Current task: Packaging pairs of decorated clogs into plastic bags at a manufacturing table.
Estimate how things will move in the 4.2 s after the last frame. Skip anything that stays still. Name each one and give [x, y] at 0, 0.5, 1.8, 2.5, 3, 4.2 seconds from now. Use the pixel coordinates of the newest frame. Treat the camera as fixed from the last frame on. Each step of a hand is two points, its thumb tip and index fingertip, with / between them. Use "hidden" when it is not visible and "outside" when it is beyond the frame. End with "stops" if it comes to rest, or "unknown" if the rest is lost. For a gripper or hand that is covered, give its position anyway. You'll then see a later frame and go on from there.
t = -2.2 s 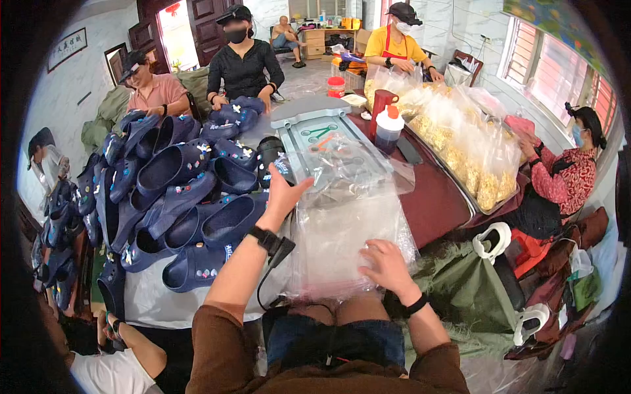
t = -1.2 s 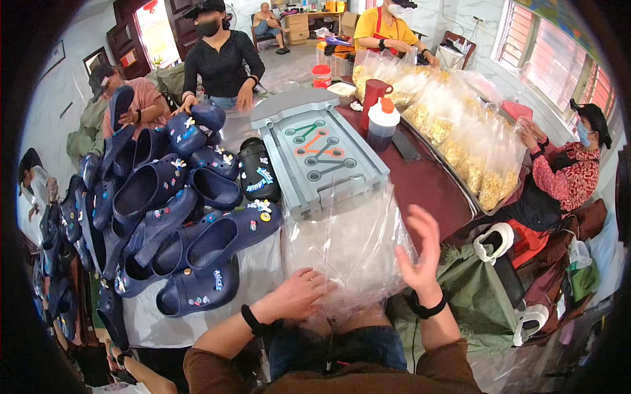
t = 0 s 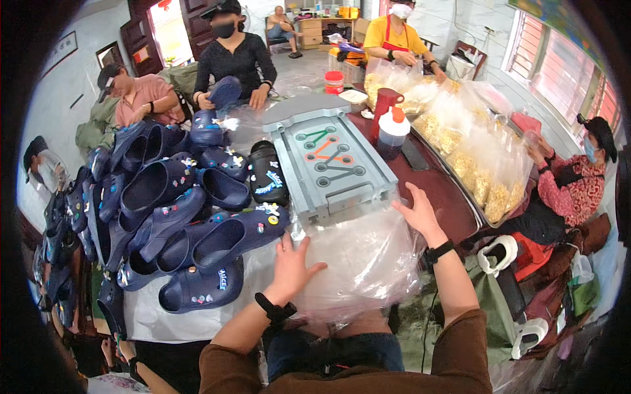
navy clog with bunny, green and yellow charms: [240, 236] [240, 236] [231, 229] [325, 261] [325, 269] [311, 257]
navy clog with bunny and blue flower charms: hidden hidden hidden [124, 283] [124, 283] [343, 322]
stack of clear plastic bags: [355, 261] [345, 265] [329, 264] [292, 275] stops
left hand: [324, 266]/[308, 238] [311, 268]/[294, 240] [233, 250]/[226, 243] [340, 304]/[337, 283] [232, 301]/[226, 292] [362, 308]/[364, 284]
right hand: [395, 206]/[410, 184] [372, 196]/[397, 177] [366, 289]/[386, 259] [354, 299]/[370, 277] [332, 293]/[349, 292] [377, 291]/[379, 262]

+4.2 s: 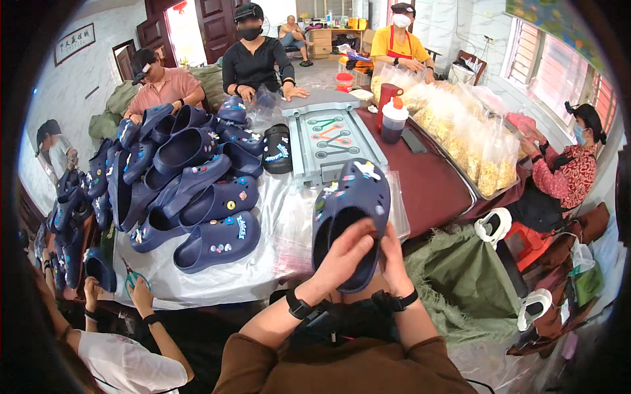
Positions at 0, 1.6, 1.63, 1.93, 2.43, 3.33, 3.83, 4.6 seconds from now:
navy clog with bunny, green and yellow charms: [323, 209] [333, 219] [333, 218] [332, 218] [337, 218] [335, 218] [405, 210] [432, 213]
navy clog with bunny and blue flower charms: [355, 217] [366, 221] [366, 221] [366, 221] [370, 218] [364, 209] [386, 218] [414, 229]
left hand: [369, 242]/[371, 222] [332, 243]/[336, 236] [332, 243]/[336, 236] [338, 242]/[341, 237] [347, 243]/[350, 246] [344, 240]/[356, 246] [350, 235]/[345, 215] [355, 257]/[363, 234]
right hand: [382, 237]/[383, 215] [380, 231]/[391, 213] [378, 230]/[392, 210] [381, 231]/[394, 210] [358, 253]/[383, 218] [344, 273]/[386, 227] [431, 247]/[426, 229] [446, 255]/[443, 238]

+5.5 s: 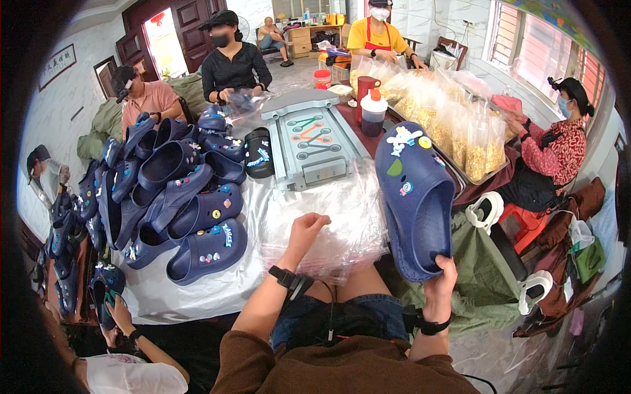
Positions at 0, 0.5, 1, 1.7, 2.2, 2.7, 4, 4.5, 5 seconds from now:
navy clog with bunny, green and yellow charms: [416, 200] [392, 201] [364, 212] [384, 210] [372, 219] [400, 207] [353, 212] [327, 275] [343, 275]
navy clog with bunny and blue flower charms: hidden hidden hidden hidden hidden hidden hidden [319, 230] [341, 233]
clear plastic bag: hidden hidden [326, 228] [311, 216] [204, 162] [291, 184] [288, 185] [274, 186] [281, 184]
left hand: [327, 219]/[329, 223] [327, 241]/[328, 224] [305, 215]/[312, 207] [307, 221]/[312, 219] [186, 230]/[194, 227] [326, 215]/[325, 214] [305, 227]/[300, 225] [291, 218]/[297, 214] [295, 219]/[294, 213]
right hand: [438, 257]/[433, 234] [425, 264]/[420, 230] [409, 265]/[399, 230] [418, 258]/[408, 238] [404, 260]/[397, 236] [429, 258]/[422, 236] [389, 250]/[384, 224] [398, 280]/[372, 248] [402, 284]/[385, 250]

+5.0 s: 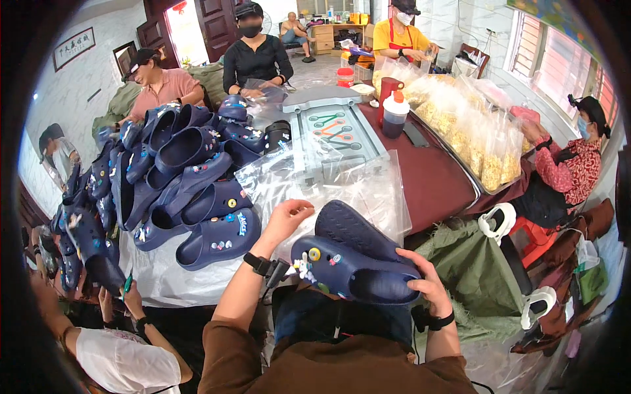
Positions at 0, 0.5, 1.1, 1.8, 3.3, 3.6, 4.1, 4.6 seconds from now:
navy clog with bunny, green and yellow charms: [355, 272] [361, 275] [362, 259] [338, 229] [344, 227] [334, 226] [330, 210] [329, 204]
navy clog with bunny and blue flower charms: [357, 230] [360, 234] [370, 219] [363, 208] [382, 200] [380, 210] [362, 205] [358, 195]
left hand: [312, 213]/[311, 207] [310, 218]/[312, 216] [298, 225]/[309, 214] [313, 214]/[307, 206] [336, 236]/[323, 228] [317, 227]/[311, 234] [329, 233]/[315, 234] [336, 237]/[323, 232]
right hand: [412, 286]/[398, 251] [418, 289]/[405, 253] [416, 281]/[408, 246] [354, 270]/[379, 217] [369, 247]/[392, 215] [375, 232]/[395, 212] [342, 242]/[373, 201] [344, 245]/[369, 197]

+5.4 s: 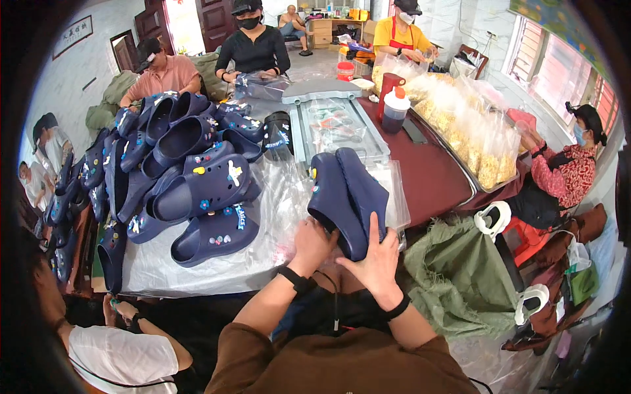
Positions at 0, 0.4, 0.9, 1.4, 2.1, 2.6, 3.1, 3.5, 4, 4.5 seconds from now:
navy clog with bunny, green and yellow charms: [334, 202] [349, 210] [377, 221] [350, 263] [347, 259] [341, 251] [347, 243] [351, 239] [347, 225] [348, 227]
navy clog with bunny and blue flower charms: [364, 193] [375, 187] [365, 152] [357, 220] [365, 216] [367, 213] [377, 205] [393, 200] [394, 202] [395, 191]
clear plastic bag: [301, 169] [304, 174] [305, 170] [315, 169] [312, 165] [314, 158] stops
left hand: [336, 230]/[320, 226] [335, 227]/[321, 229] [305, 213]/[302, 198] [304, 215]/[306, 201] [278, 229]/[292, 205] [280, 242]/[290, 215] [297, 234]/[303, 205] [292, 235]/[310, 201] [286, 228]/[295, 198] [315, 237]/[312, 203]
right hand: [345, 257]/[380, 212] [388, 241]/[399, 209] [430, 263]/[418, 223] [412, 276]/[399, 239] [404, 268]/[401, 235] [387, 268]/[395, 236] [379, 270]/[402, 238] [388, 259]/[413, 234] [393, 253]/[416, 230] [373, 259]/[407, 235]

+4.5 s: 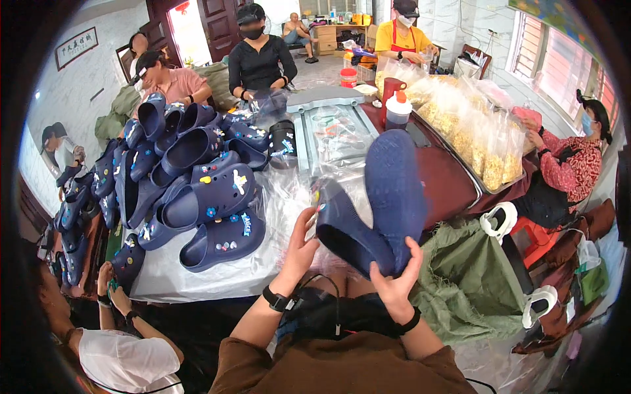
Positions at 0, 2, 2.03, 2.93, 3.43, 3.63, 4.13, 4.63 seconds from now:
navy clog with bunny, green and yellow charms: [350, 231] [295, 209] [296, 209] [296, 204] [293, 210] [296, 210] [290, 213] [303, 221]
navy clog with bunny and blue flower charms: [395, 195] [331, 213] [331, 213] [331, 217] [334, 230] [333, 232] [330, 235] [350, 221]
clear plastic bag: [315, 167] [315, 167] [315, 167] [321, 151] [326, 157] stops
left hand: [318, 242]/[315, 209] [337, 240]/[290, 204] [338, 241]/[291, 203] [340, 244]/[295, 208] [330, 246]/[283, 210] [324, 240]/[279, 210] [308, 237]/[269, 216] [310, 234]/[284, 211]
right hand: [375, 263]/[408, 239] [318, 287]/[316, 269] [318, 287]/[315, 270] [345, 178]/[346, 177] [357, 203]/[357, 204] [360, 201]/[357, 201] [334, 225]/[347, 205] [358, 214]/[354, 209]

